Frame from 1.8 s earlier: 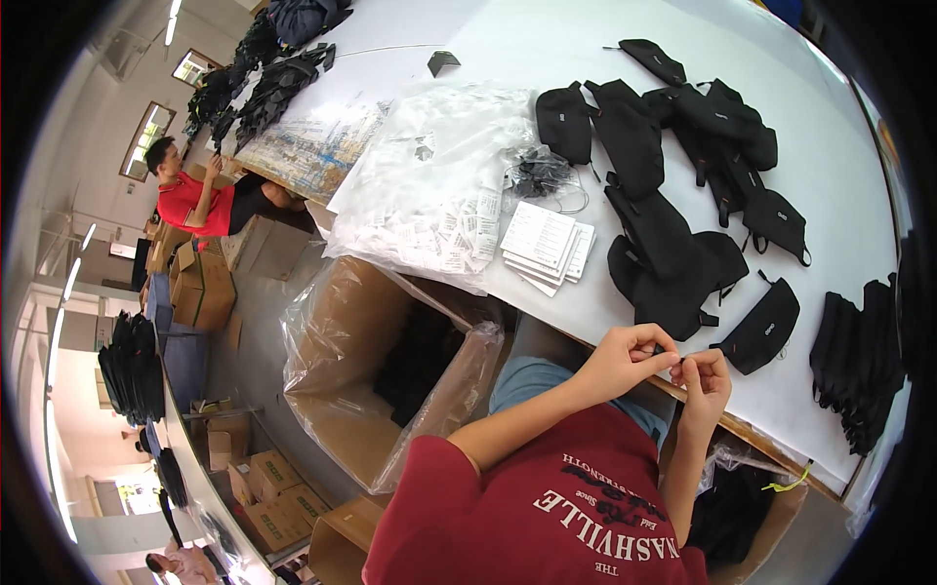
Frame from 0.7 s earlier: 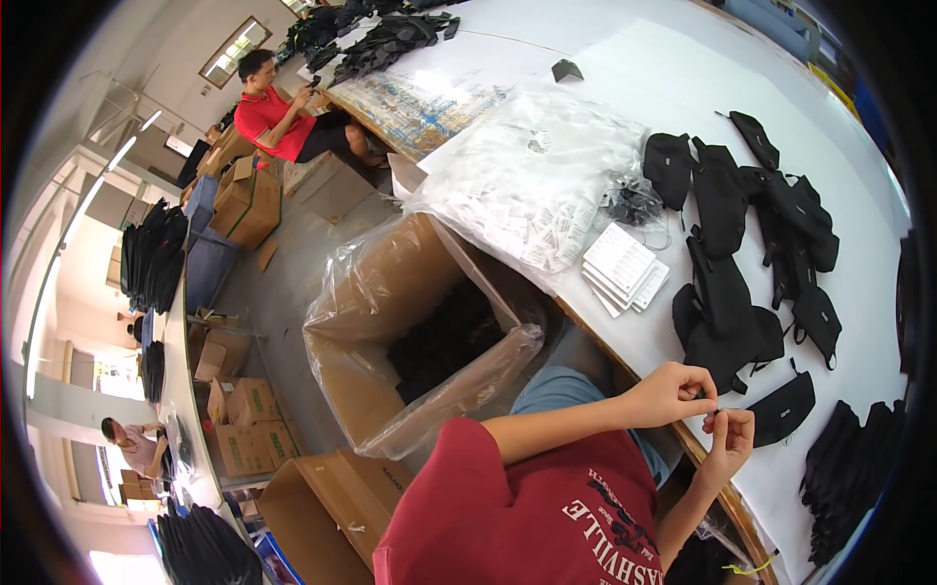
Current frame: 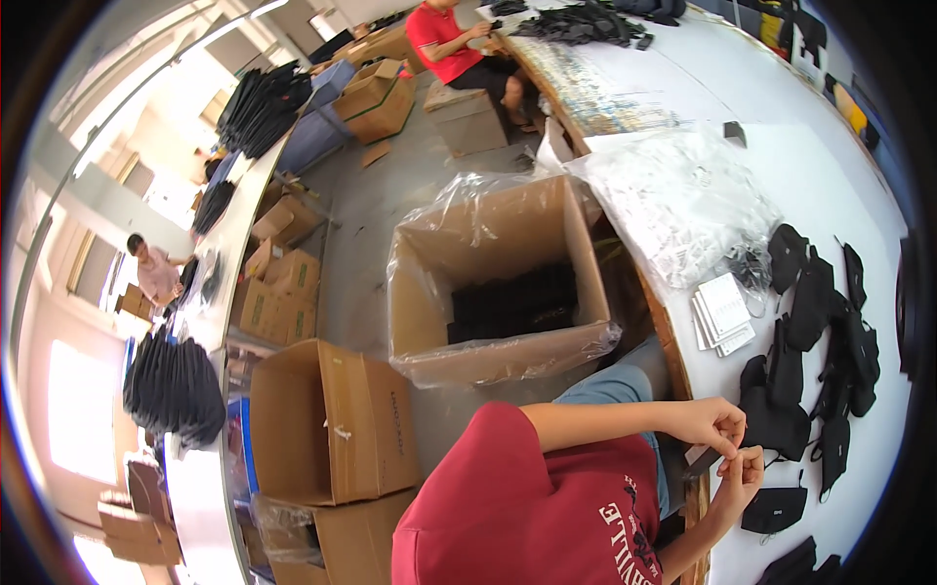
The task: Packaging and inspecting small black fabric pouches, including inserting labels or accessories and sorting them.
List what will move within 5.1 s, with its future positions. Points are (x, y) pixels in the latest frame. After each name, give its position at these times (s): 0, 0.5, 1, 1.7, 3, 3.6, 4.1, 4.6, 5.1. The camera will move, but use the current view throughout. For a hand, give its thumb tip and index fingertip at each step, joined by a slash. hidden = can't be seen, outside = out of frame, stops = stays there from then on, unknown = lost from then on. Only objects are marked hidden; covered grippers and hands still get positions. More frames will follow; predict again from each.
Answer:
black fabric zip pouch: hidden hidden (779, 402) (646, 432) (657, 420) (663, 431) (608, 427) (637, 433) (635, 447)
black and white hang tag: (701, 458) (708, 472) (686, 510) hidden hidden hidden hidden (773, 438) (745, 411)
left hand: (730, 460)/(731, 449) (726, 481)/(729, 470) (707, 520)/(713, 503) (627, 417)/(645, 410) (636, 439)/(636, 428) (648, 439)/(652, 430) (594, 422)/(592, 417) (608, 424)/(620, 415) (611, 445)/(621, 436)
right hand: (735, 451)/(735, 460) (737, 462)/(726, 458) (730, 393)/(717, 389) (674, 412)/(658, 395) (674, 399)/(663, 390) (650, 478)/(664, 455) (665, 506)/(681, 472) (777, 442)/(768, 430) (756, 414)/(739, 407)

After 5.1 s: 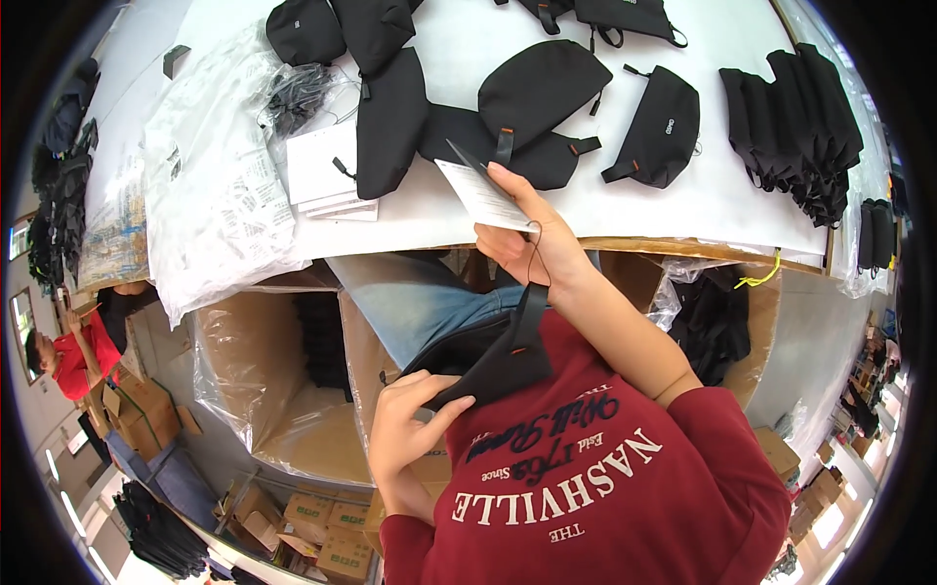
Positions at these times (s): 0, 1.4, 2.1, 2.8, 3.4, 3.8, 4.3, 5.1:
black fabric zip pouch: (480, 361) (489, 301) (486, 293) (495, 289) (529, 271) (537, 244) (529, 193) (447, 218)
bunch of small white sachets: hidden hidden hidden (176, 143) (480, 111) (472, 130) stops
left hand: (466, 401)/(459, 383) (208, 141)/(191, 144) (214, 161)/(209, 166) (175, 130)/(185, 135) (498, 122)/(481, 121) (450, 92)/(451, 82) (487, 184)/(445, 142) (436, 216)/(424, 182)
right hand: (499, 166)/(473, 203) (511, 327)/(531, 312) (520, 319)/(534, 307) (520, 313)/(532, 301) (562, 292)/(574, 281) (587, 260)/(598, 247) (584, 237)/(593, 218) (550, 202)/(545, 194)

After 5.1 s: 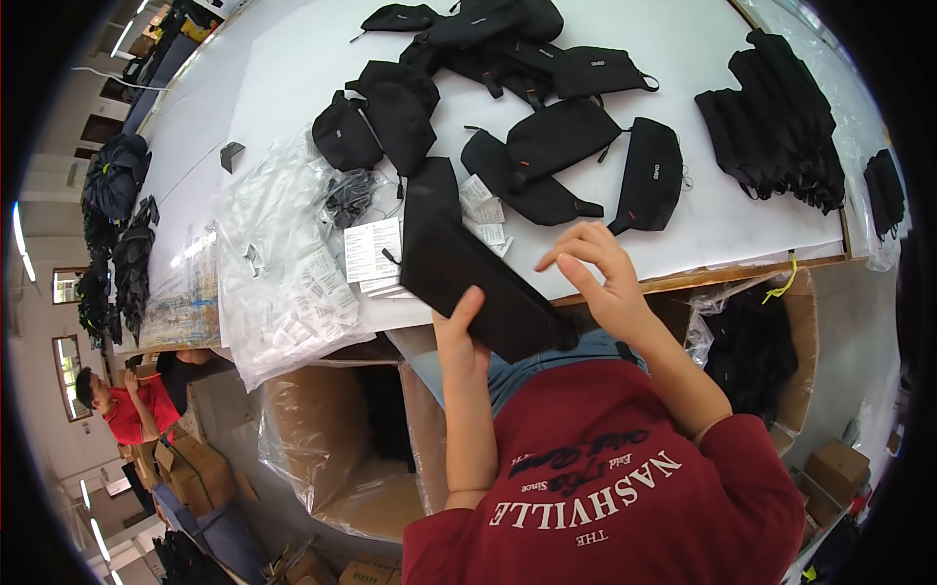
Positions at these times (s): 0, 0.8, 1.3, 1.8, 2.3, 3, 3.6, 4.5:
black fabric zip pouch: (480, 290) (498, 290) (466, 272) (524, 292) (671, 159) (795, 76) (798, 68) (798, 68)
black and white hang tag: hidden hidden hidden hidden hidden (372, 250) (369, 250) (353, 247)
thin black tag string: hidden hidden hidden hidden hidden hidden (676, 181) (758, 137)
left hand: (469, 289)/(459, 263) (470, 273)/(487, 266) (430, 265)/(453, 251) (462, 314)/(426, 266) (445, 291)/(465, 272) (425, 274)/(425, 264) (383, 268)/(358, 250) (351, 271)/(329, 250)
right hand: (552, 264)/(550, 259) (534, 314)/(536, 301) (537, 337)/(508, 303) (568, 294)/(550, 253) (757, 175)/(755, 148) (825, 113)/(827, 82) (681, 194)/(689, 192) (764, 127)/(761, 131)

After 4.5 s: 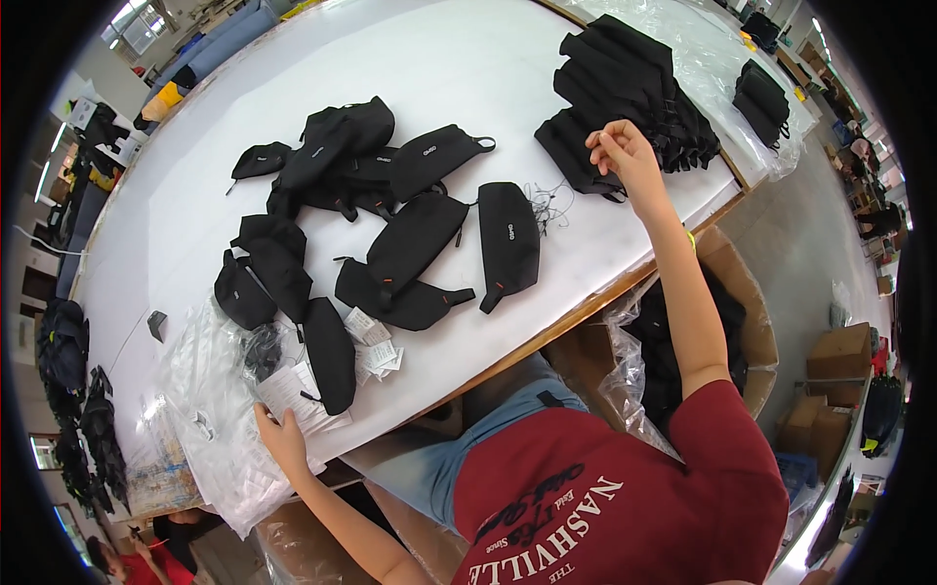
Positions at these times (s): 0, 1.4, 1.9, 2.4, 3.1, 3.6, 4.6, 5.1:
black and white hang tag: (281, 392) (404, 422) (410, 419) (410, 415) (423, 413) (429, 417) (464, 430) (499, 368)
thin black tag string: (596, 146) (431, 389) (433, 383) (437, 381) (434, 371) (439, 387) (458, 374) (506, 356)
left hand: (287, 414)/(263, 400) (436, 403)/(420, 396) (440, 402)/(427, 394) (437, 399)/(424, 392) (437, 401)/(427, 402) (447, 408)/(431, 408) (452, 405)/(452, 401) (492, 324)/(487, 320)
right hand: (599, 132)/(598, 137) (454, 400)/(412, 341) (452, 396)/(413, 346) (452, 399)/(423, 361) (449, 386)/(425, 340) (446, 390)/(433, 372) (464, 405)/(462, 399) (515, 357)/(517, 363)

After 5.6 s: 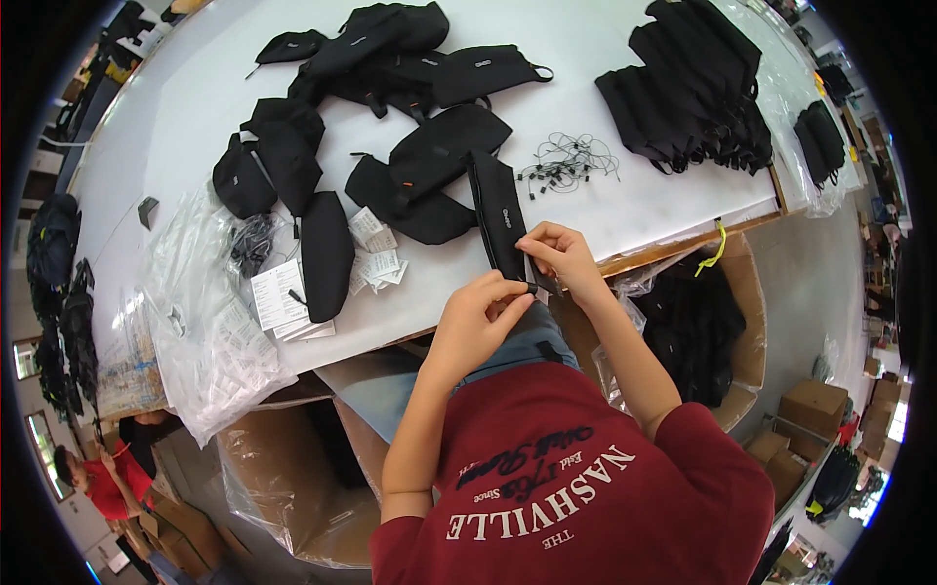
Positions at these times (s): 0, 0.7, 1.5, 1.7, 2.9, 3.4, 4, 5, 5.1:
black fabric zip pouch: (498, 214) (476, 225) (468, 231) (455, 236) (460, 240) (466, 237) (508, 227) (442, 292) (439, 297)
black and white hang tag: (545, 278) (499, 324) (465, 319) (458, 318) (484, 333) (502, 341) (564, 329) hidden hidden
thin black tag string: (529, 287) (474, 301) (463, 300) (435, 323) (472, 315) (477, 322) hidden hidden hidden
left hand: (525, 301)/(520, 291) (465, 301)/(465, 286) (448, 307)/(442, 298) (412, 301)/(411, 295) (474, 318)/(464, 318) (483, 325)/(472, 319) (520, 311)/(521, 280) (452, 324)/(461, 304) (445, 328)/(452, 308)
right hand: (525, 241)/(525, 247) (487, 305)/(490, 299) (473, 305)/(475, 300) (484, 288)/(483, 280) (471, 312)/(483, 313) (476, 318)/(488, 327) (523, 258)/(520, 233) (497, 293)/(479, 276) (480, 290)/(467, 274)

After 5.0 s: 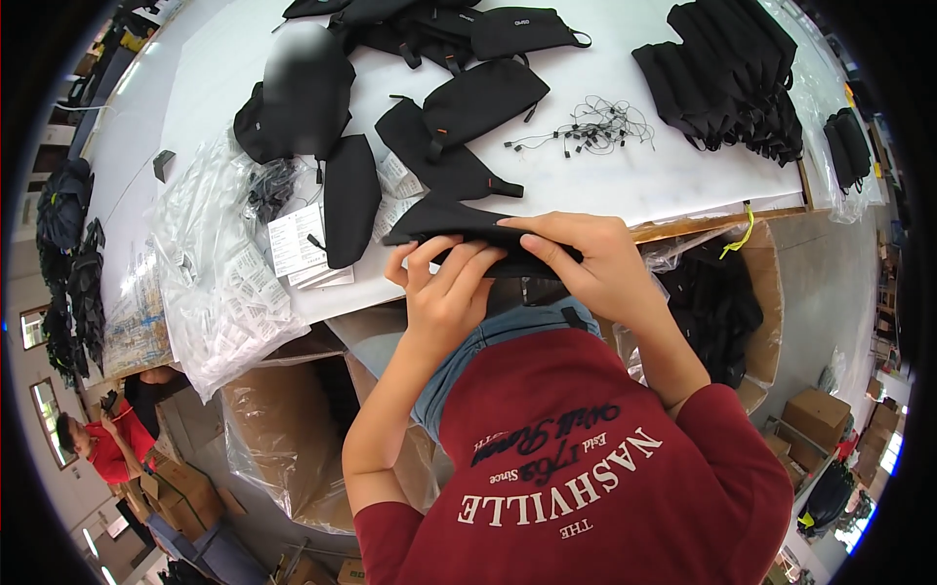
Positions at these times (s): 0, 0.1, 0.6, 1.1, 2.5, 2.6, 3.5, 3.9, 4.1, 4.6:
black fabric zip pouch: (476, 237) (472, 242) (443, 250) (449, 247) (440, 238) (451, 241) (454, 241) (455, 240) (454, 235) (441, 243)
black and white hang tag: hidden hidden hidden hidden (614, 172) (604, 141) (561, 155) (560, 149) (562, 144) (443, 244)
thin black tag string: hidden hidden hidden (523, 253) (547, 185) (566, 189) (534, 198) (542, 194) (561, 190) hidden
left hand: (482, 274)/(495, 251) (475, 278)/(484, 256) (473, 274)/(464, 254) (485, 276)/(480, 260) (470, 256)/(462, 244) (485, 265)/(479, 250) unknown
right hand: (535, 240)/(517, 222) (517, 236)/(504, 220) (455, 215)/(449, 205) (539, 290)/(545, 253) (636, 197)/(619, 175) (622, 120)/(604, 128) (561, 143)/(540, 154) (566, 132)/(558, 147) (578, 125)/(583, 151) (459, 242)/(465, 229)

